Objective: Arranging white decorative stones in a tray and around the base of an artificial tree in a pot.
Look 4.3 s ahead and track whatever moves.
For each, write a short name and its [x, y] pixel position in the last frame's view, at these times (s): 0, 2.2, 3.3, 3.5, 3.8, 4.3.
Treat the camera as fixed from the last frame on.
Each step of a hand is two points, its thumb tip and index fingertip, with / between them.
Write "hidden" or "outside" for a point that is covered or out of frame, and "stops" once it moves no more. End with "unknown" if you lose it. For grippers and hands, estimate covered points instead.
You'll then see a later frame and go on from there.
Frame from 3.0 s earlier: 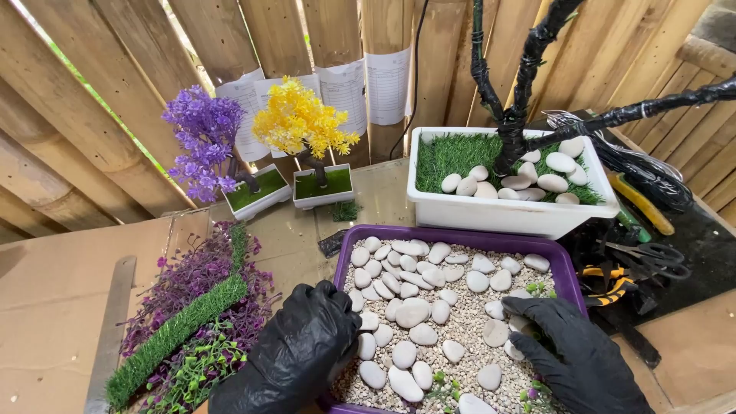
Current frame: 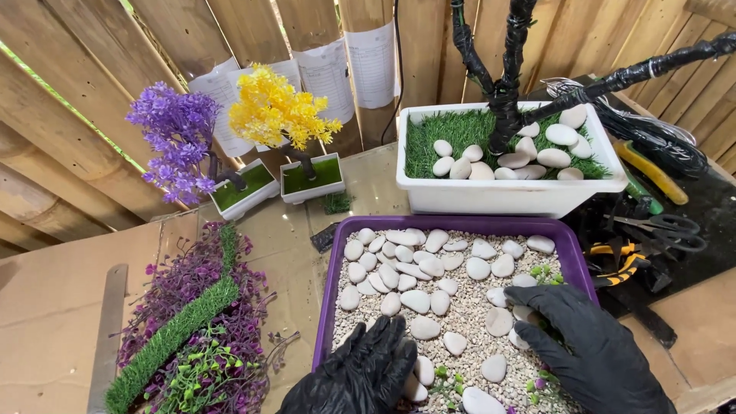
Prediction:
left hand: [415, 413]/[408, 340] outside/[350, 412] [392, 308]/[397, 291] [407, 292]/[382, 324] [407, 315]/[396, 305] [405, 319]/[398, 327]
right hand: [519, 325]/[510, 291] [520, 325]/[509, 291] [521, 328]/[513, 295] [520, 325]/[511, 294] [551, 313]/[536, 286] [561, 274]/[549, 259]

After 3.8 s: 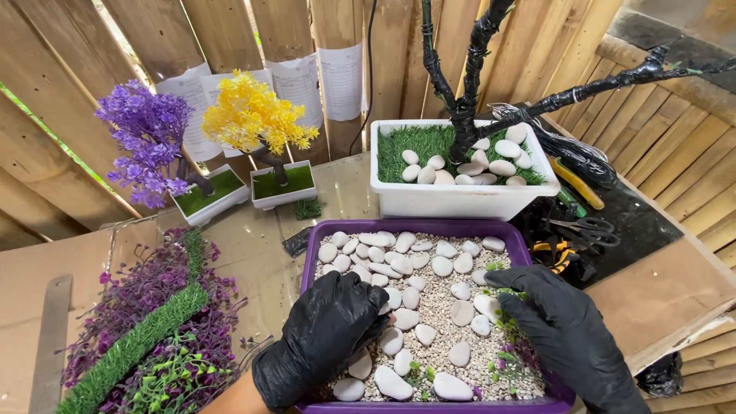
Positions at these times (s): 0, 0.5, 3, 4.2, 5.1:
left hand: [380, 310]/[370, 302] [379, 312]/[373, 320] unknown
right hand: [505, 299]/[492, 277] [511, 266]/[501, 253] [421, 264]/[411, 268] [411, 290]/[405, 296] [406, 272]/[396, 270]

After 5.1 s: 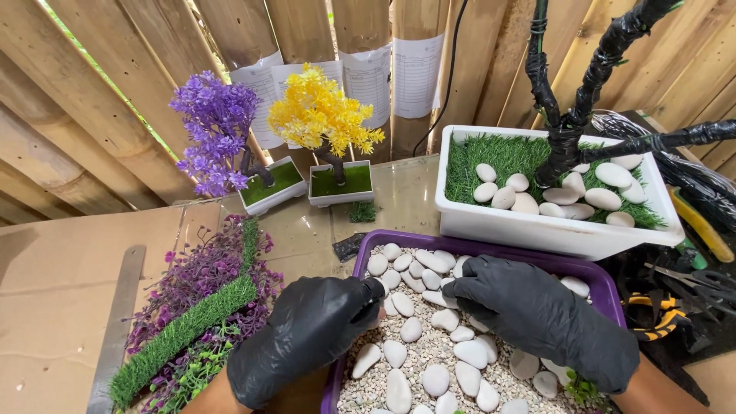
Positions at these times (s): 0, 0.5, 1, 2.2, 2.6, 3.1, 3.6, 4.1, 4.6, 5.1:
left hand: [379, 306]/[367, 312] [409, 358]/[399, 373] [409, 326]/[395, 335] [378, 295]/[366, 287] [391, 311]/[371, 331] [374, 283]/[385, 259] [384, 301]/[364, 311] [381, 270]/[356, 245] [392, 333]/[406, 316] [387, 308]/[418, 280]
right hand: [462, 304]/[451, 299] [458, 316]/[449, 319] [453, 321]/[447, 312] [456, 302]/[455, 299] [455, 311]/[444, 296] [456, 311]/[444, 298] [452, 314]/[441, 302] [443, 413]/[410, 397] [447, 340]/[445, 335] [450, 320]/[437, 301]

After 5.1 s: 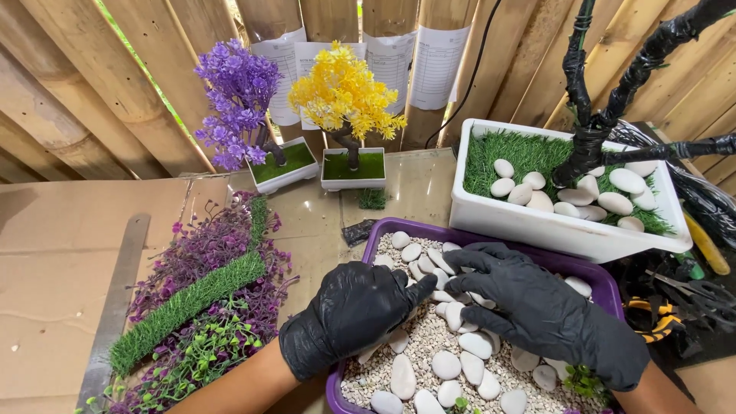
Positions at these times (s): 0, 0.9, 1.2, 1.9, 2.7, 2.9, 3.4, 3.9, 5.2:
small white pebble: [400, 239] [400, 239] [400, 239] [399, 237] hidden hidden hidden [479, 190] [479, 190]
left hand: [394, 296]/[428, 271] [383, 290]/[421, 257] [389, 286]/[424, 255] [389, 248]/[388, 240] [405, 265]/[395, 238] [421, 250]/[416, 224] [517, 156]/[511, 153] [481, 157]/[495, 140] [439, 330]/[455, 311]
right hand: [459, 311]/[446, 292] [494, 276]/[475, 260] [511, 282]/[451, 256] [481, 275]/[475, 249] [469, 272]/[475, 245] [465, 279]/[471, 250] [480, 278]/[479, 277] [494, 254]/[496, 254] [536, 297]/[527, 279]

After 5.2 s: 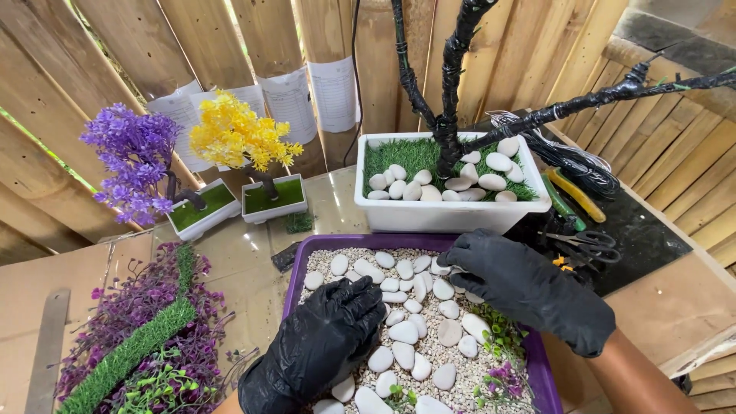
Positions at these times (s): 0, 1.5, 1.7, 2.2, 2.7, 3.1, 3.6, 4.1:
left hand: [372, 329]/[382, 309] [372, 335]/[384, 303] [373, 335]/[386, 303] [382, 343]/[389, 305] [382, 345]/[392, 308] [386, 345]/[398, 304] [422, 370]/[427, 314] outside/[374, 363]
right hand: [446, 278]/[438, 265] [433, 307]/[415, 303] [419, 321]/[397, 314] [429, 290]/[411, 282] [454, 290]/[452, 295] [465, 297]/[452, 284] [472, 290]/[460, 275] [481, 288]/[467, 277]

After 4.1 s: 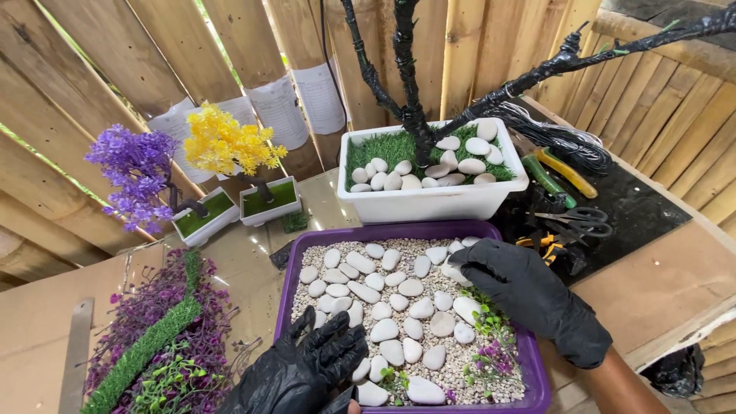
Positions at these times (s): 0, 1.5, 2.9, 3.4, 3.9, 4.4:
rounded white pebble: hidden hidden [385, 212] [396, 276] [398, 163] [400, 165]
left hand: [352, 392]/[365, 343] [404, 293]/[380, 296] [393, 200]/[398, 199] [403, 267]/[406, 256] [398, 165]/[395, 137] [406, 296]/[400, 287]

